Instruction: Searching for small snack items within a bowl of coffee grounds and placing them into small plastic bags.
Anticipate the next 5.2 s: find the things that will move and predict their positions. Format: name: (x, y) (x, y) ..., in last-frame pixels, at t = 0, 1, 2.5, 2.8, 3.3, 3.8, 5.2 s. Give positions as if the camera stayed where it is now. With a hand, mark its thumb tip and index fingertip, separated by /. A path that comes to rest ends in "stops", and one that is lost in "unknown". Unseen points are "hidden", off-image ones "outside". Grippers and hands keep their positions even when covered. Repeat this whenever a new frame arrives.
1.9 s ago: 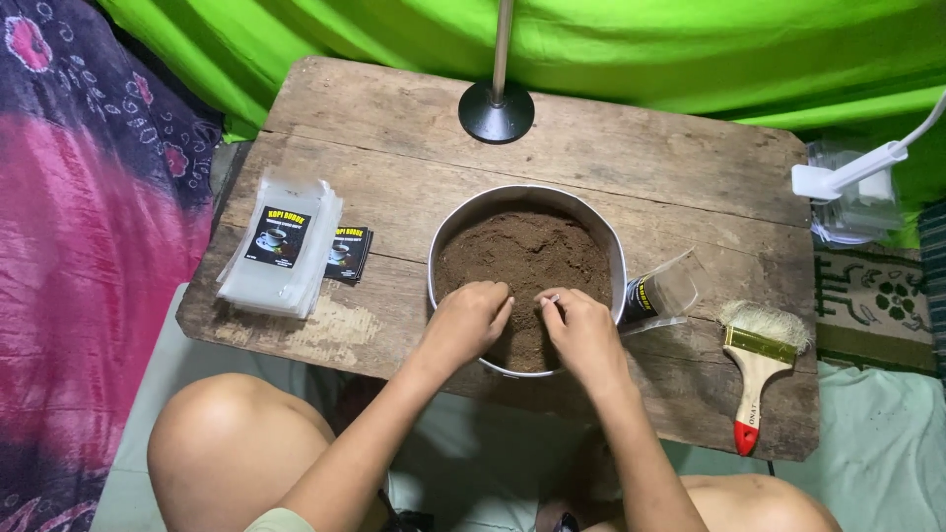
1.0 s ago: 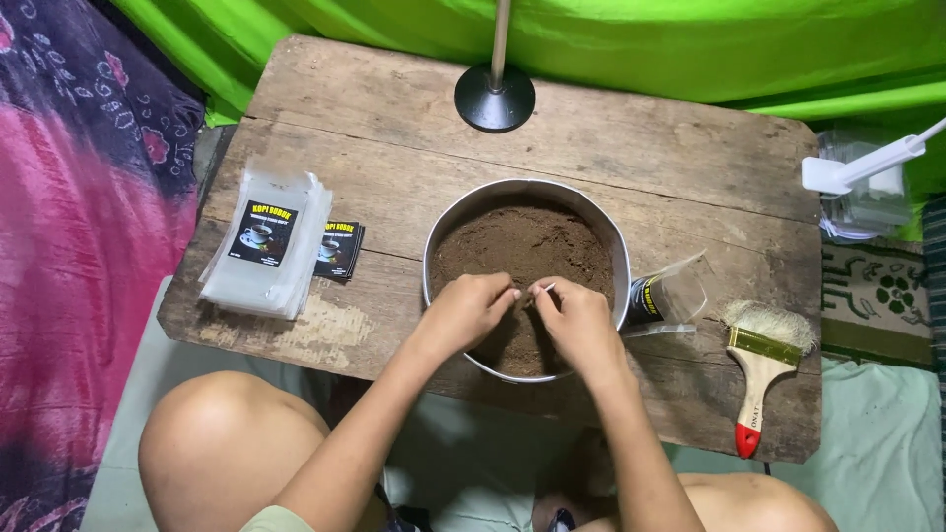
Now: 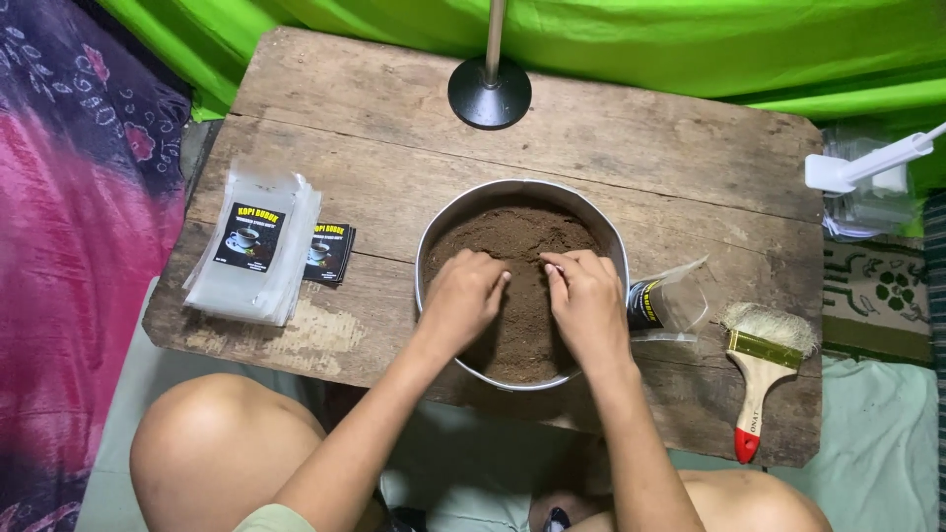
small metal spoon: hidden (554, 292) (545, 295) (545, 300) (529, 298) (527, 304) (535, 294)
left hand: (504, 277)/(507, 276) (484, 264)/(498, 271) stops
right hand: (551, 270)/(543, 260) (563, 294)/(549, 283) (560, 299)/(541, 292) (549, 304)/(531, 303) (547, 306)/(534, 307) (544, 311)/(528, 312) (550, 297)/(534, 296)

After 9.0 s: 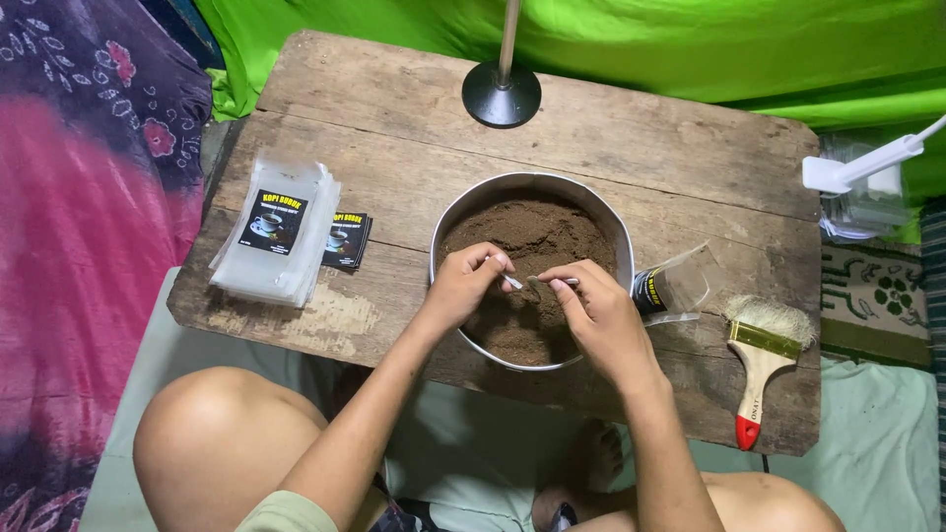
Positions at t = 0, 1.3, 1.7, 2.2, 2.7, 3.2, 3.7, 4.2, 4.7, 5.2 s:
small pale measuring spoon: (514, 282) (506, 270) (507, 263) (549, 251) (616, 277) (560, 243) hidden hidden hidden hidden
small metal spoon: (542, 279) (558, 285) (553, 289) (553, 289) (553, 289) (553, 289) (553, 289) (553, 289) (548, 285) (545, 230)
open clear plastic bag with black label: (671, 287) (671, 287) (671, 287) (671, 287) (625, 284) (664, 297) stops
left hand: (501, 260)/(513, 270) (494, 248)/(507, 258) (489, 240)/(502, 249) (527, 226)/(541, 235) (609, 279)/(614, 277) (532, 232)/(547, 236) (495, 259)/(497, 260) (495, 272)/(495, 267) (491, 276)/(485, 281) (506, 234)/(508, 227)
right hand: (556, 287)/(542, 284) (569, 286)/(556, 285) (546, 302)/(570, 236) (636, 299)/(754, 249) (588, 291)/(626, 241) (625, 298)/(722, 240) (626, 307)/(712, 245) (666, 314)/(718, 280) (540, 283)/(535, 278) (550, 241)/(546, 230)

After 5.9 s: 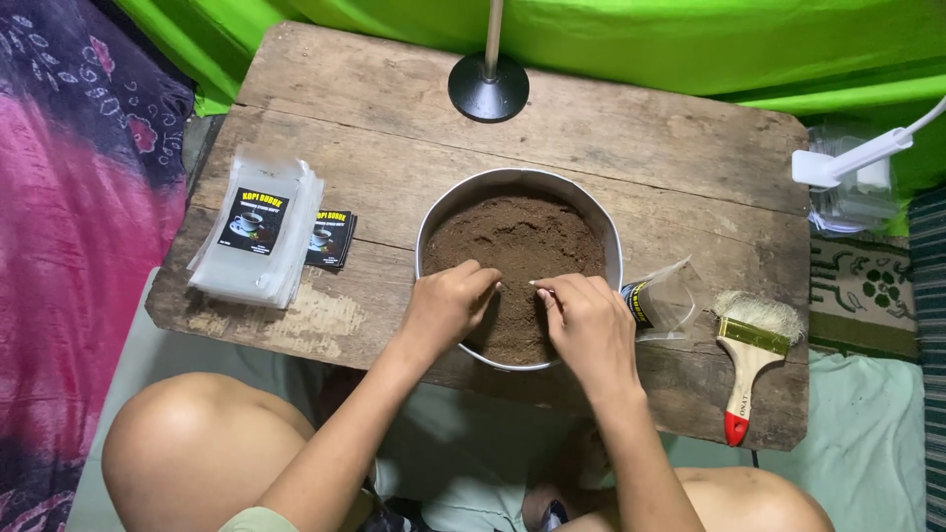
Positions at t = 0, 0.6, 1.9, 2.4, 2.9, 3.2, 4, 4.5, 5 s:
small metal spoon: (537, 285) (534, 305) hidden (534, 284) (530, 311) (527, 286) (537, 264) (535, 264) (525, 293)
left hand: (490, 286)/(495, 280) (497, 300)/(507, 302) (480, 246)/(480, 249) (505, 281)/(509, 274) (496, 304)/(494, 311) (492, 295)/(493, 299) (510, 267)/(516, 265) (501, 260)/(502, 256) (495, 298)/(493, 301)
right hand: (544, 290)/(541, 289) (539, 307)/(532, 301) (556, 261)/(554, 260) (540, 288)/(534, 282) (533, 321)/(526, 313) (533, 304)/(525, 293) (544, 268)/(539, 259) (540, 271)/(536, 267) (534, 300)/(528, 293)

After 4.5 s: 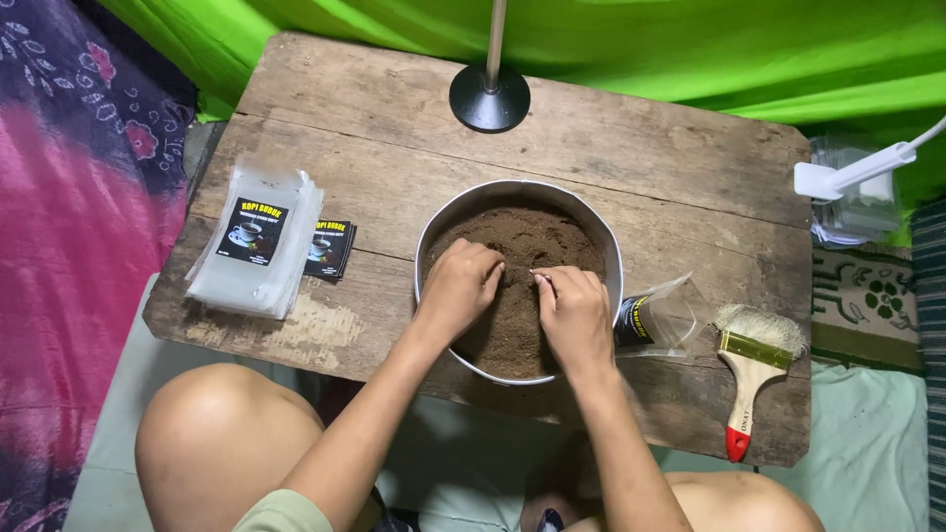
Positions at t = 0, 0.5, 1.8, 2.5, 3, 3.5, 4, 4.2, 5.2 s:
small metal spoon: (535, 273) (525, 302) (533, 270) (525, 284) (521, 297) (523, 299) (525, 296) (526, 293) (516, 292)
left hand: (500, 268)/(502, 264) (495, 306)/(493, 310) (504, 269)/(506, 265) (495, 278)/(501, 282) (486, 274)/(493, 280) stops
right hand: (540, 280)/(536, 275) (534, 309)/(527, 302) (540, 282)/(534, 271) (534, 293)/(529, 283) (538, 299)/(527, 295) (542, 303)/(532, 299) (543, 302)/(533, 297) (540, 302)/(530, 293) (536, 301)/(521, 296)

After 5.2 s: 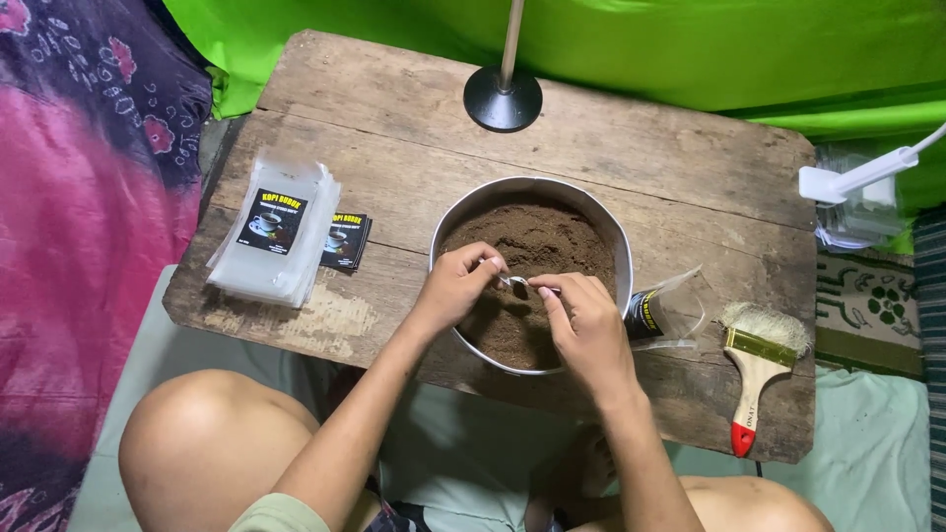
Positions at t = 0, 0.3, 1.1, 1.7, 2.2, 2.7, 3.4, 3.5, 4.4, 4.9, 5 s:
small pale measuring spoon: (507, 279) (509, 279) (512, 265) (599, 260) (637, 268) (551, 238) hidden hidden hidden hidden hidden
small metal spoon: (528, 282) (537, 281) (542, 298) (542, 298) (542, 298) (542, 298) (542, 298) (542, 298) (549, 274) (550, 256) (545, 258)
open clear plastic bag with black label: (664, 312) (664, 312) (664, 312) (661, 305) (636, 300) (669, 306) (674, 298) stops
left hand: (497, 264)/(506, 273) (494, 260)/(505, 270) (497, 245)/(509, 253) (576, 238)/(587, 245) (617, 263)/(630, 264) (521, 230)/(536, 234) (501, 284)/(503, 275) (502, 277)/(504, 270) (504, 250)/(507, 240) (510, 246)/(514, 238) (491, 233)/(496, 225)
right hand: (547, 292)/(532, 287) (557, 290)/(543, 286) (572, 308)/(571, 276) (632, 302)/(686, 254) (608, 301)/(644, 258) (641, 301)/(698, 261) (602, 320)/(605, 304) (567, 309)/(565, 286) (552, 275)/(549, 271) (552, 261)/(551, 256) (552, 262)/(548, 259)

